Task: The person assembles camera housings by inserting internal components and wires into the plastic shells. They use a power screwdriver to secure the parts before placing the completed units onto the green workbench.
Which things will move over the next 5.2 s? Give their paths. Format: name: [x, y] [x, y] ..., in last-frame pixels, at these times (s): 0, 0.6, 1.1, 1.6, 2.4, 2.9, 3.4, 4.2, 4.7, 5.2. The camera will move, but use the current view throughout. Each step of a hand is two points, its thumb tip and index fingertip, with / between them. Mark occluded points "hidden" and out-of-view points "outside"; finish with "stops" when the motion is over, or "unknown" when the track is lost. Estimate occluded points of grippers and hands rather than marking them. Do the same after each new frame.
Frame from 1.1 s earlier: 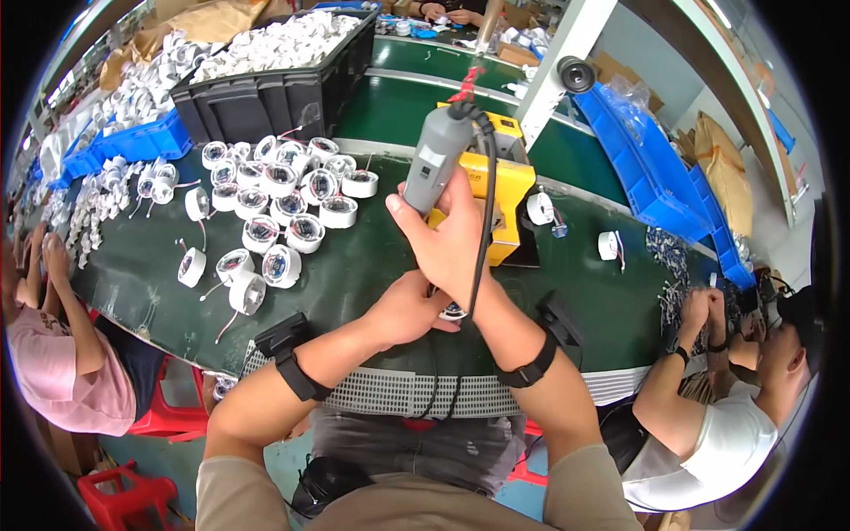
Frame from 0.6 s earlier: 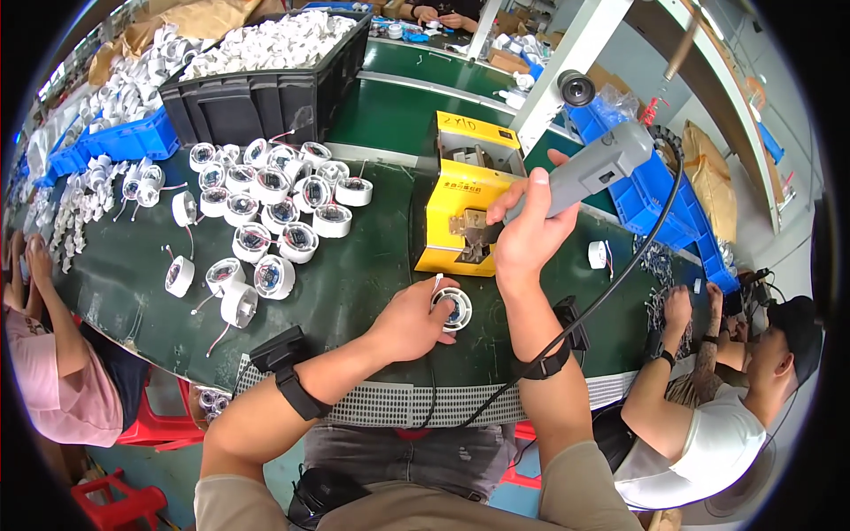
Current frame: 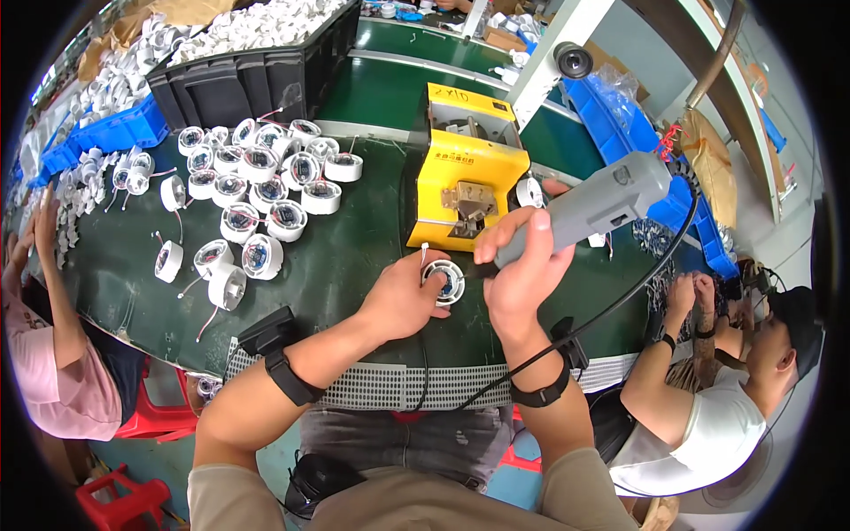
gray electric screwdriver: [588, 207] [565, 224] [565, 226] [426, 149] [426, 149] [426, 149] [426, 149] [426, 149] [468, 134] [581, 143]
white round camera housing with wires: [441, 281] [442, 284] [446, 281] [601, 232] [600, 212] stops
white round camera housing with wires: hidden hidden hidden hidden [439, 274] [440, 269] [440, 250] [456, 268] [430, 295] [435, 283]
left hand: [445, 274]/[446, 265] [444, 275]/[448, 268] [445, 271]/[451, 267] [285, 174]/[231, 138] [439, 263]/[456, 241] [425, 235]/[455, 239] [417, 231]/[438, 219] [456, 274]/[462, 237] [444, 273]/[448, 261] [439, 275]/[445, 264]
right hand: [539, 209]/[543, 179] [509, 229]/[518, 195] [504, 235]/[507, 205] [574, 228]/[604, 215] [473, 258]/[464, 230] [458, 270]/[467, 281] [488, 268]/[490, 256] [461, 265]/[470, 250] [396, 180]/[441, 132] [542, 145]/[545, 127]

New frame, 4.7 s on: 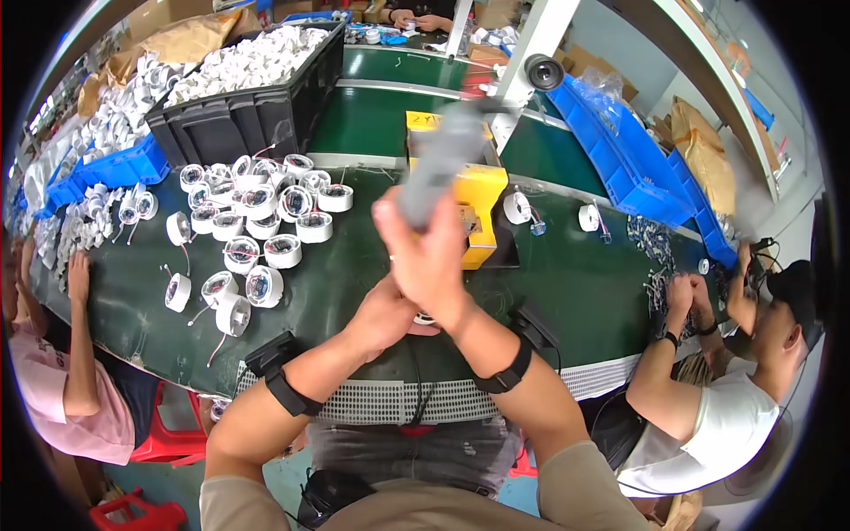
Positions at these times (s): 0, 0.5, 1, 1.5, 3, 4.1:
gray electric screwdriver: [440, 162] [550, 157] [552, 215] [522, 219] [398, 178] [398, 178]
white round camera housing with wires: [425, 313] [430, 302] [430, 299] [431, 299] hidden [581, 239]
left hand: [437, 292]/[442, 280] [433, 293]/[440, 283] [431, 290]/[437, 280] [433, 289]/[440, 283] [444, 290]/[453, 271] [440, 284]/[463, 264]
right hand: [382, 208]/[422, 159] [517, 163]/[521, 144] [513, 225]/[514, 190] [481, 238]/[482, 206] [472, 291]/[460, 285] [474, 302]/[470, 285]

